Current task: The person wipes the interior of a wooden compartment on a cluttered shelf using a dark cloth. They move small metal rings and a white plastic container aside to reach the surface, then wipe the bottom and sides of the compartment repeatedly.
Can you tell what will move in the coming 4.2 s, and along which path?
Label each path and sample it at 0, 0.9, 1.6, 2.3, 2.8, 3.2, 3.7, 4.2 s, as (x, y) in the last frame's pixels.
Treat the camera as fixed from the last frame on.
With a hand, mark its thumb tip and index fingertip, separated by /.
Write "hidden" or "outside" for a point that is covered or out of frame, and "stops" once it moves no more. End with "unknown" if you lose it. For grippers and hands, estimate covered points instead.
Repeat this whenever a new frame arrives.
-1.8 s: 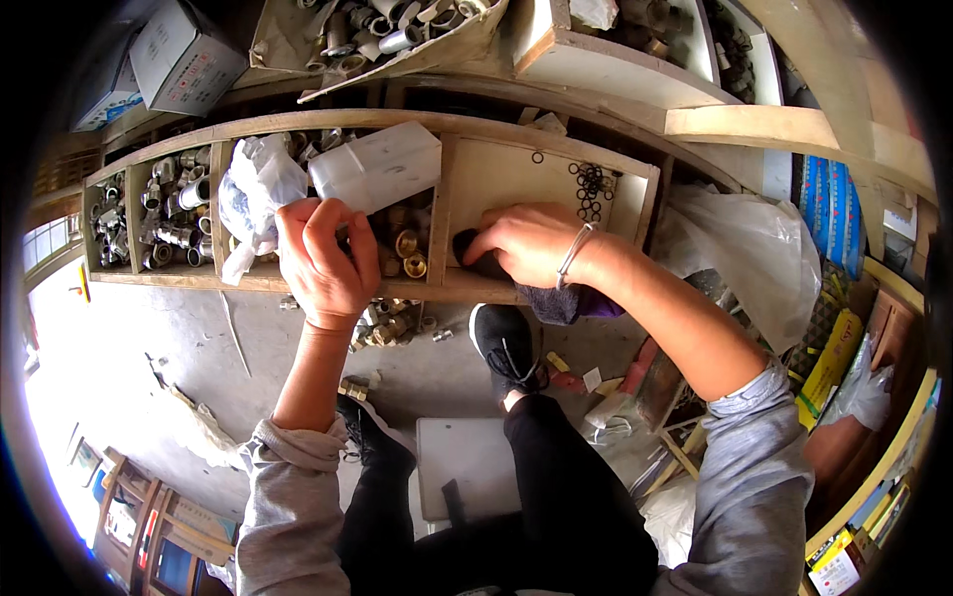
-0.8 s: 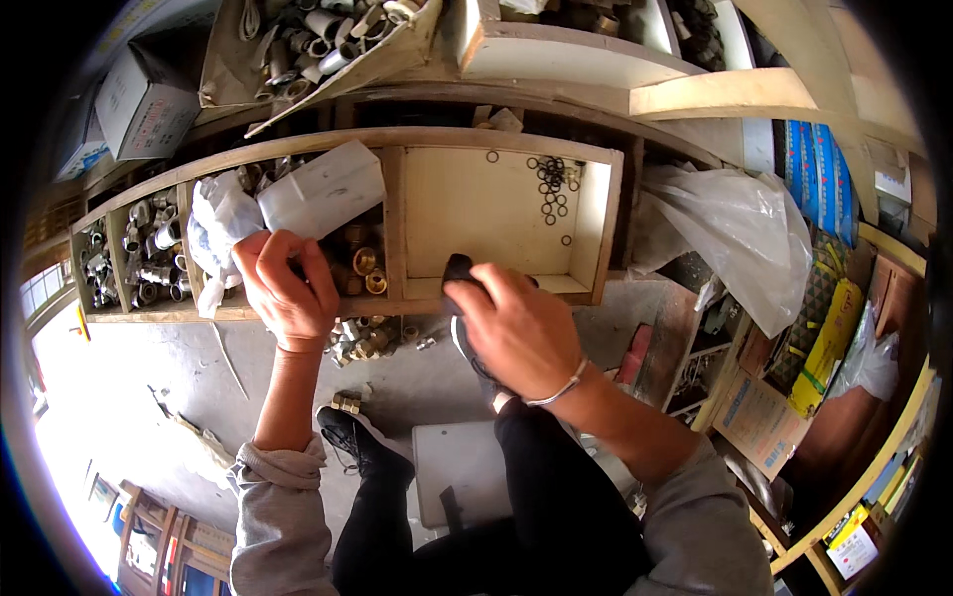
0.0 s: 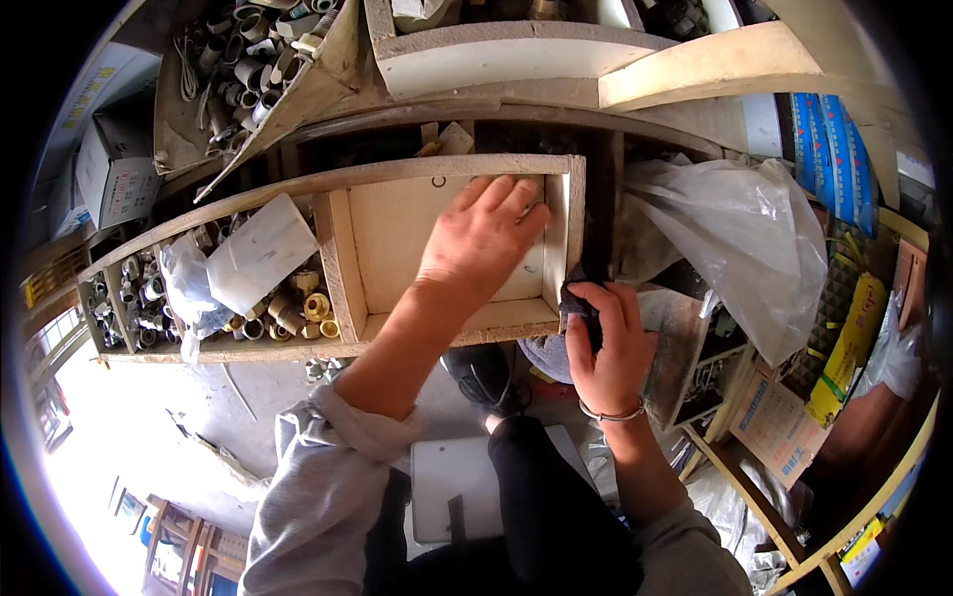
dark grey and purple cloth: (572, 325) (572, 324) (572, 323) (570, 323) (575, 312) (518, 260) (527, 305) (549, 270)
bunch of small dark rings: hidden hidden (387, 219) (391, 226) (372, 223) stops
left hand: (518, 234)/(532, 209) (429, 263)/(436, 252) (394, 270)/(396, 262) (388, 259)/(397, 217) (370, 292)/(385, 265) (378, 301)/(380, 284) (389, 299)/(384, 287) (396, 298)/(387, 282)
right hand: (575, 317)/(578, 289) (578, 317)/(581, 288) (577, 315)/(582, 288) (577, 314)/(581, 286) (572, 315)/(573, 271) (508, 238)/(506, 201) (512, 288)/(496, 295) (521, 267)/(545, 223)

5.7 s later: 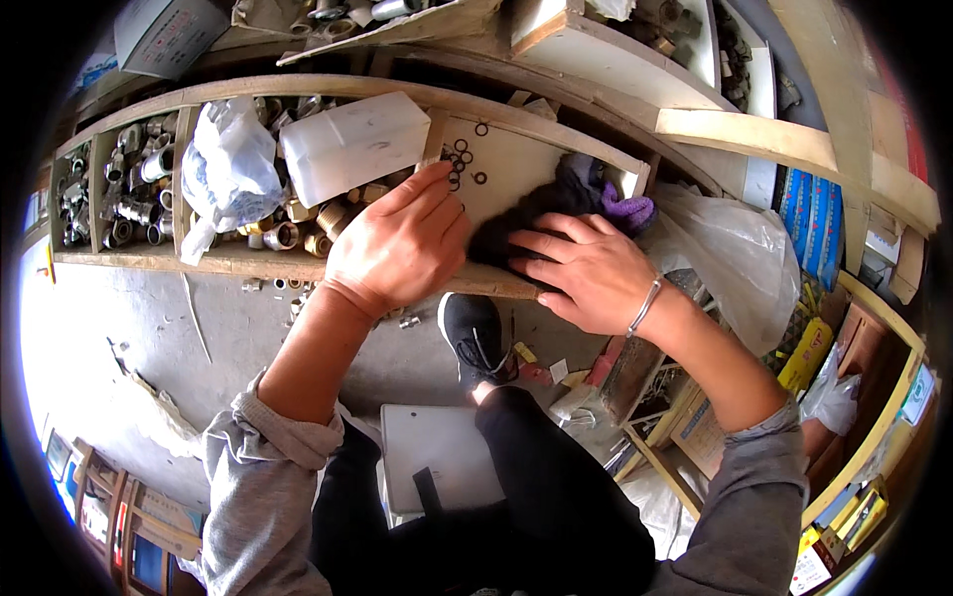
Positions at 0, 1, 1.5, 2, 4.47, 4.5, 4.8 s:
dark grey and purple cloth: (563, 206) (651, 322) (625, 229) (585, 227) (610, 274) (609, 273) (631, 280)
left hand: (450, 240)/(447, 224) (447, 239)/(447, 220) (449, 236)/(446, 220) (453, 235)/(453, 218) (459, 235)/(457, 217) (460, 234)/(456, 217) (470, 236)/(466, 219)
right hand: (548, 295)/(524, 265) (652, 318)/(650, 311) (657, 271)/(625, 215) (600, 238)/(615, 233) (586, 273)/(596, 262) (585, 273)/(597, 262) (625, 301)/(628, 296)

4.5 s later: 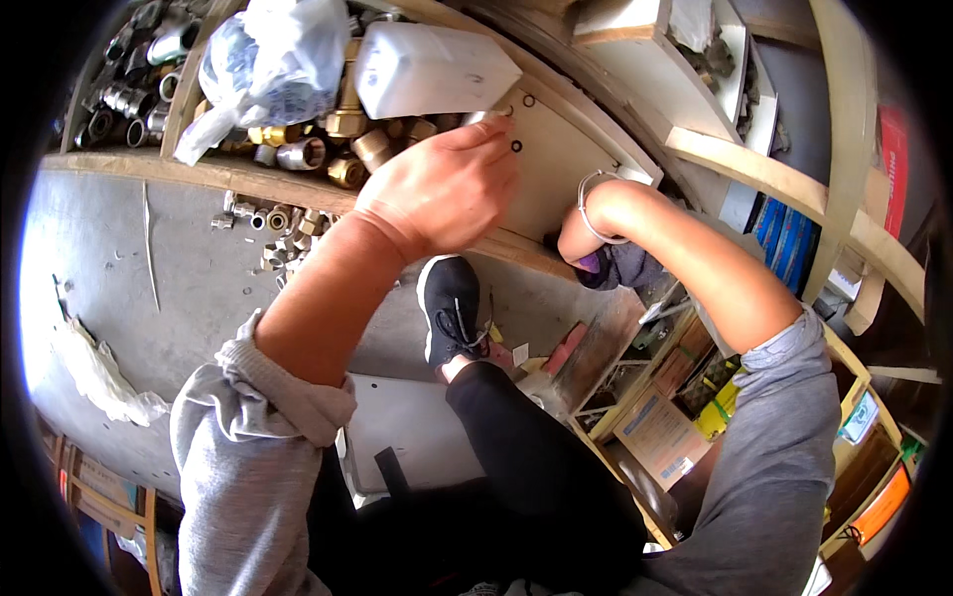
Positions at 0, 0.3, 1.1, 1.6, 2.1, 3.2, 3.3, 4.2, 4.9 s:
dark grey and purple cloth: (608, 264) (626, 274) (605, 159) (603, 206) (653, 327) (531, 185) (513, 192) (562, 190) (495, 198)
left hand: (487, 198)/(488, 179) (496, 201)/(495, 184) (480, 199)/(484, 181) (491, 199)/(488, 179) (489, 201)/(488, 182) (557, 221)/(578, 200) (547, 235)/(560, 229) (570, 216)/(596, 197) (547, 246)/(554, 245)
right hand: (589, 260)/(595, 253) (619, 293)/(618, 289) (608, 210)/(599, 177) (591, 222)/(602, 219) (648, 326)/(648, 331) (615, 221)/(604, 208) (621, 227)/(603, 215) (631, 271)/(616, 268) (620, 249)/(598, 253)

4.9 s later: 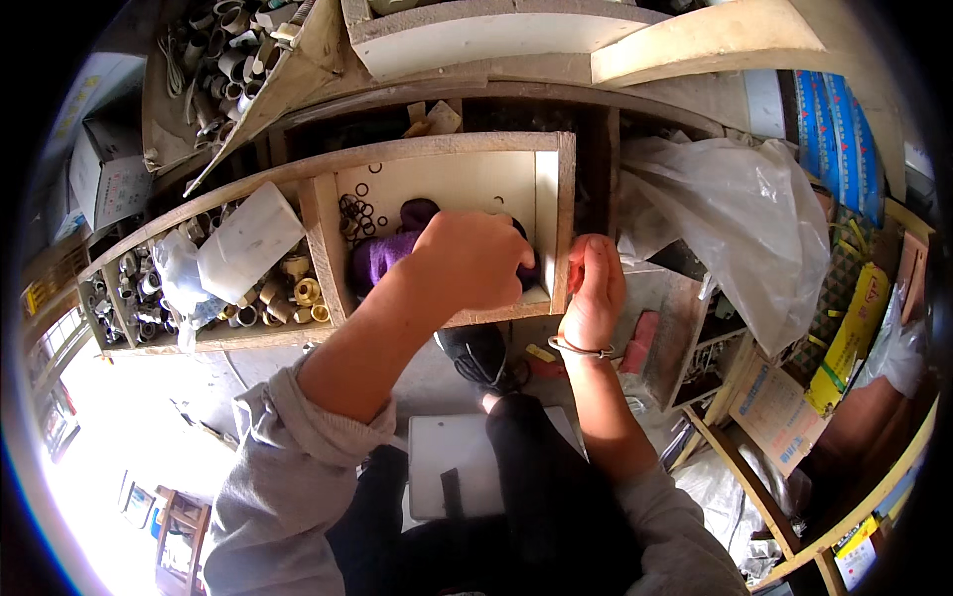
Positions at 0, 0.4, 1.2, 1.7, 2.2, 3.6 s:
dark grey and purple cloth: (424, 256) (459, 277) (428, 251) (372, 378) (284, 458) (328, 396)
bunch of small dark rings: (357, 216) (357, 216) (357, 216) (357, 216) (436, 264) (323, 312)
left hand: (497, 279)/(521, 267) (533, 336)/(560, 326) (520, 268)/(527, 272) (333, 388)/(351, 346) (237, 450)/(248, 425) (338, 425)/(295, 380)
right hand: (599, 240)/(575, 255) (637, 247)/(615, 262) (630, 265)/(608, 281) (582, 286)/(557, 298) (433, 217)/(415, 189) (336, 409)/(335, 389)

